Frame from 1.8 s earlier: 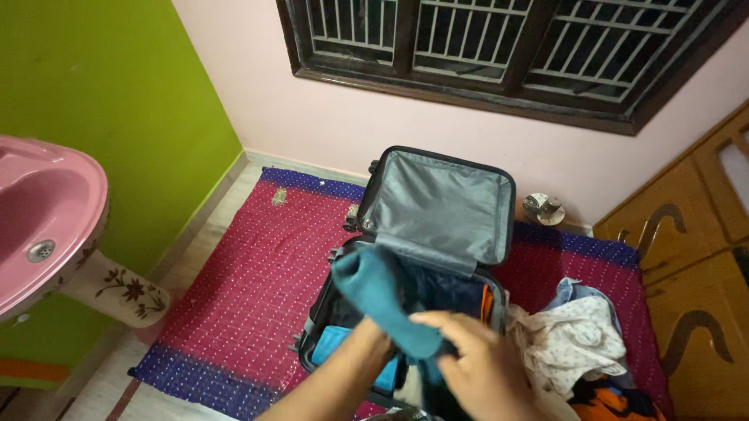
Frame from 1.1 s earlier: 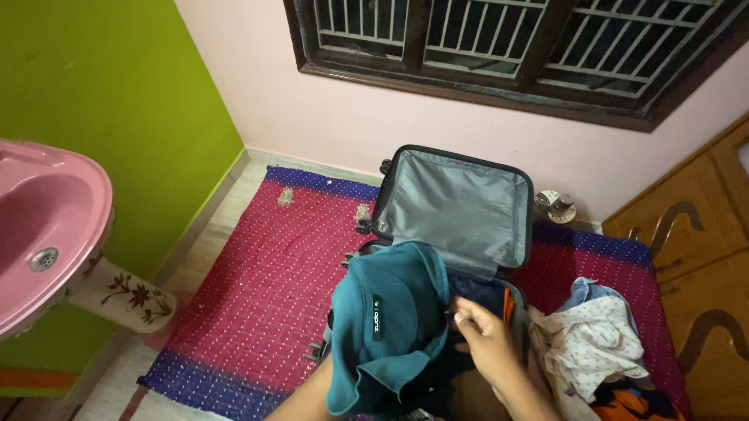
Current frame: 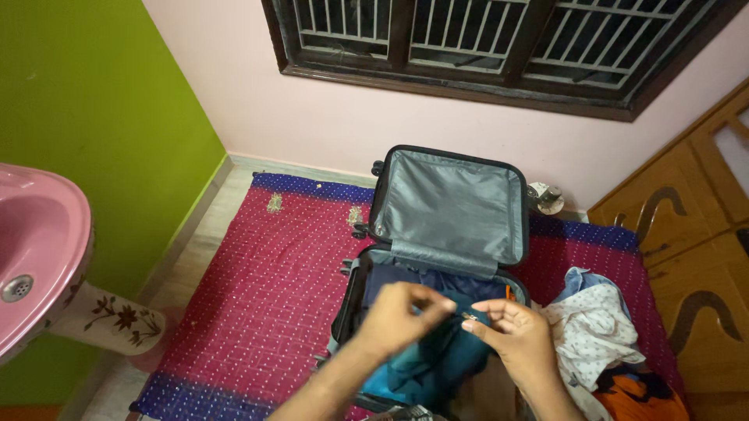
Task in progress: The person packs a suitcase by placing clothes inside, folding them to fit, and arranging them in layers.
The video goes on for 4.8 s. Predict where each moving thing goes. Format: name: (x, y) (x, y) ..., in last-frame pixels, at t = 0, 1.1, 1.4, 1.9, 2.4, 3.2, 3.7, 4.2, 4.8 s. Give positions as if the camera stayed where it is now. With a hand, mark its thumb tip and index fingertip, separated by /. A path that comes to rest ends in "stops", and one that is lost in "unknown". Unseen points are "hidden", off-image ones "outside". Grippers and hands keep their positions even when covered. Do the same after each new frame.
teal zip-neck top: (435, 351) (462, 365) (459, 363) (452, 357) (476, 332) (464, 327) (473, 334) (522, 337) (515, 332)
left hand: (450, 309)/(445, 306) (452, 324)/(448, 327) (434, 311)/(431, 311) (450, 309)/(442, 309) (514, 386)/(500, 376) (452, 387)/(451, 376) (401, 296)/(414, 252) (438, 358)/(461, 331) (458, 303)/(430, 304)
right hand: (471, 325)/(473, 310) (511, 356)/(510, 344) (524, 357)/(521, 345) (520, 388)/(516, 370) (508, 306)/(485, 303) (491, 300)/(491, 284) (550, 324)/(541, 295) (619, 281)/(608, 281) (637, 303)/(617, 304)

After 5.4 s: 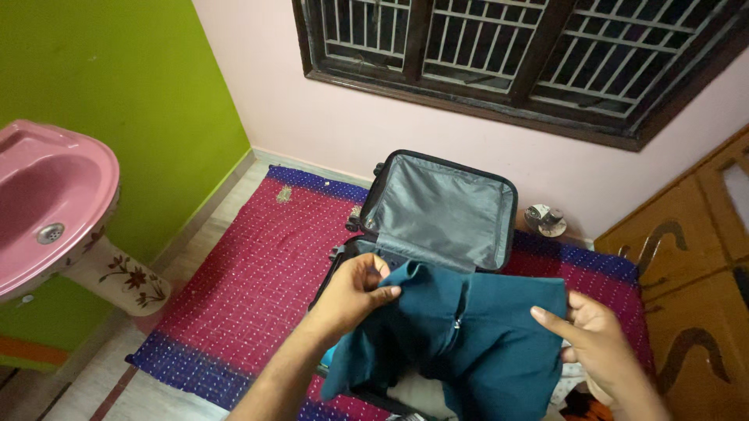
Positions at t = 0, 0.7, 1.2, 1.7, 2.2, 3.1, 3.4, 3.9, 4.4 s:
teal zip-neck top: (462, 333) (447, 339) (434, 342) (451, 338) (456, 316) (473, 310) (478, 298) (478, 297) (462, 335)
left hand: (401, 292)/(392, 278) (452, 289)/(459, 286) (437, 280)/(446, 279) (457, 312)/(456, 270) (422, 329)/(419, 300) (417, 345)/(415, 334) (390, 312)/(387, 300) (374, 302)/(366, 295) (346, 300)/(349, 292)
right hand: (540, 312)/(533, 301) (456, 298)/(469, 274) (444, 315)/(441, 268) (453, 287)/(458, 267) (482, 270)/(487, 251) (522, 247)/(527, 234) (561, 240)/(564, 228) (574, 233)/(585, 228) (539, 359)/(543, 342)

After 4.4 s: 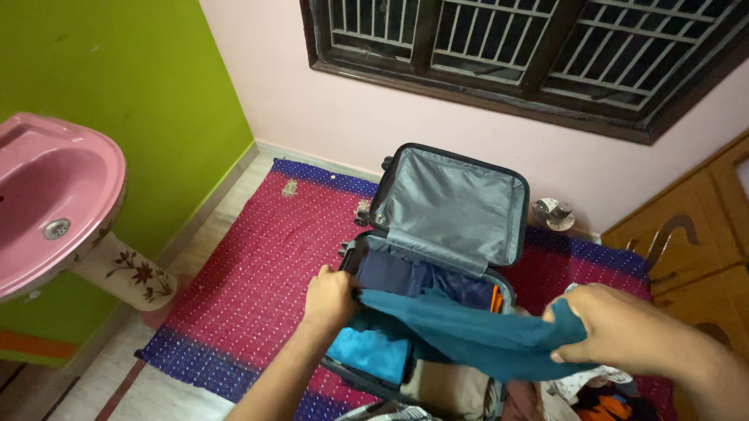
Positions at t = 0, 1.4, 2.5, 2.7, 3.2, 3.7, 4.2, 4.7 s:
teal zip-neck top: (474, 333) (544, 111) (484, 267) (487, 200) (535, 41) (447, 278) (435, 300) (451, 289)
left hand: (354, 297)/(358, 290) (412, 97)/(416, 89) (372, 210)/(377, 205) (399, 150)/(400, 146) outside (360, 277)/(376, 264) (351, 310)/(364, 298) (462, 320)/(492, 288)
right hand: (555, 359)/(559, 341) (711, 63)/(710, 50) (576, 267)/(569, 265) (602, 160)/(596, 159) (713, 63)/(700, 30) (509, 371)/(494, 355) outside/(451, 418) outside

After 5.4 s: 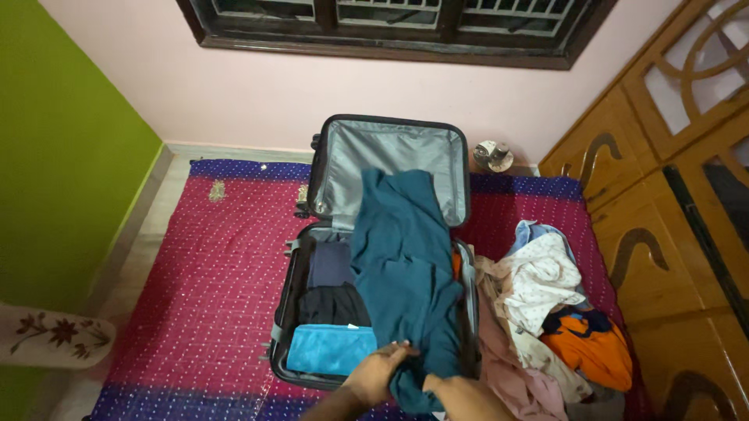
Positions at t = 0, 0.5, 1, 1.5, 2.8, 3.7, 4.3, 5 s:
left hand: (395, 390)/(415, 347) (409, 364)/(392, 333) (396, 354)/(378, 339) (393, 354)/(372, 338) (398, 400)/(370, 330) (394, 362)/(384, 331) (379, 320)/(349, 281) (384, 367)/(401, 313)
right hand: (440, 401)/(426, 384) (435, 326)/(437, 292) (447, 370)/(466, 351) (449, 374)/(445, 340) (443, 393)/(427, 365) (438, 350)/(438, 338) (443, 306)/(457, 291) (416, 359)/(415, 305)

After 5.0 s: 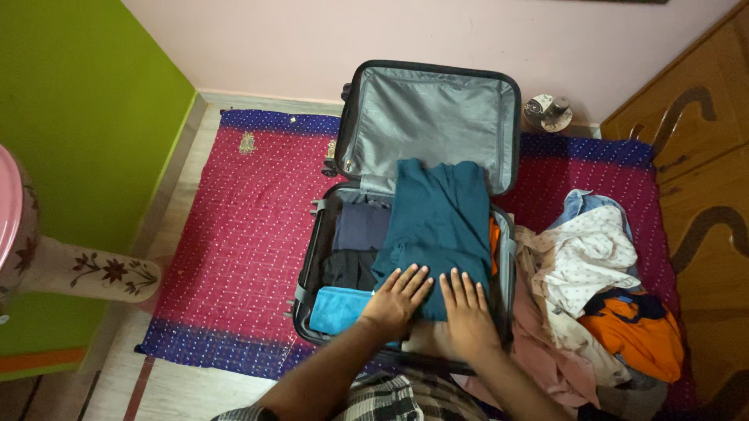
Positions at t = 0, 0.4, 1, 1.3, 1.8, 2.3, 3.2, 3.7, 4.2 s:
teal zip-neck top: (437, 236) (438, 234) (439, 277) (444, 272) (442, 261) (440, 265) (447, 260) (437, 258) (387, 229)
left hand: (408, 331)/(428, 279) (415, 302)/(429, 273) (408, 350)/(416, 320) (414, 304)/(415, 283) (416, 264)/(381, 247) (409, 273)/(383, 266) (421, 273)/(389, 250) (412, 255)/(395, 240) (365, 229)/(335, 203)
right hand: (441, 326)/(444, 272) (450, 317)/(446, 279) (456, 350)/(450, 326) (466, 313)/(463, 288) (469, 272)/(495, 248) (456, 316)/(446, 273) (470, 273)/(502, 260) (463, 268)/(475, 257) (417, 226)/(446, 214)

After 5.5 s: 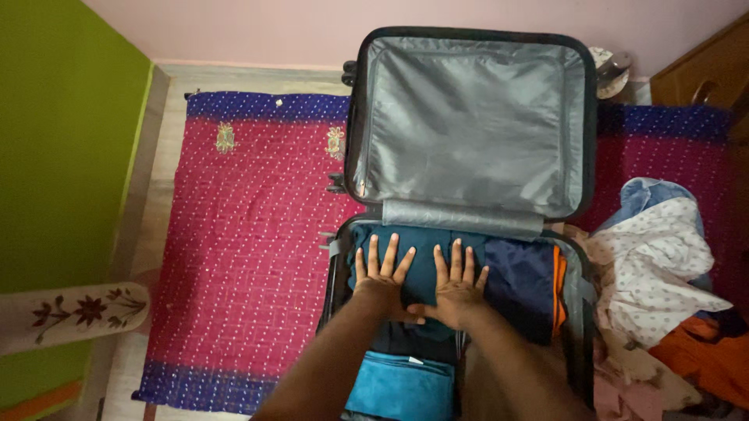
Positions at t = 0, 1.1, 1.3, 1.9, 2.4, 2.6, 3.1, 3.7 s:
teal zip-neck top: (419, 271) (423, 267) (422, 274) (424, 305) (432, 346) stops
left hand: (421, 327)/(411, 247) (419, 327)/(409, 249) (420, 328)/(409, 251) (419, 338)/(407, 268) (430, 360)/(407, 310) (454, 378)/(434, 321) (521, 414)/(509, 348) outside/(629, 379)
right hand: (410, 314)/(441, 248) (408, 313)/(439, 248) (408, 315)/(440, 249) (421, 323)/(463, 272) (464, 386)/(498, 346) (483, 398)/(523, 361) (546, 418)/(602, 397) outside

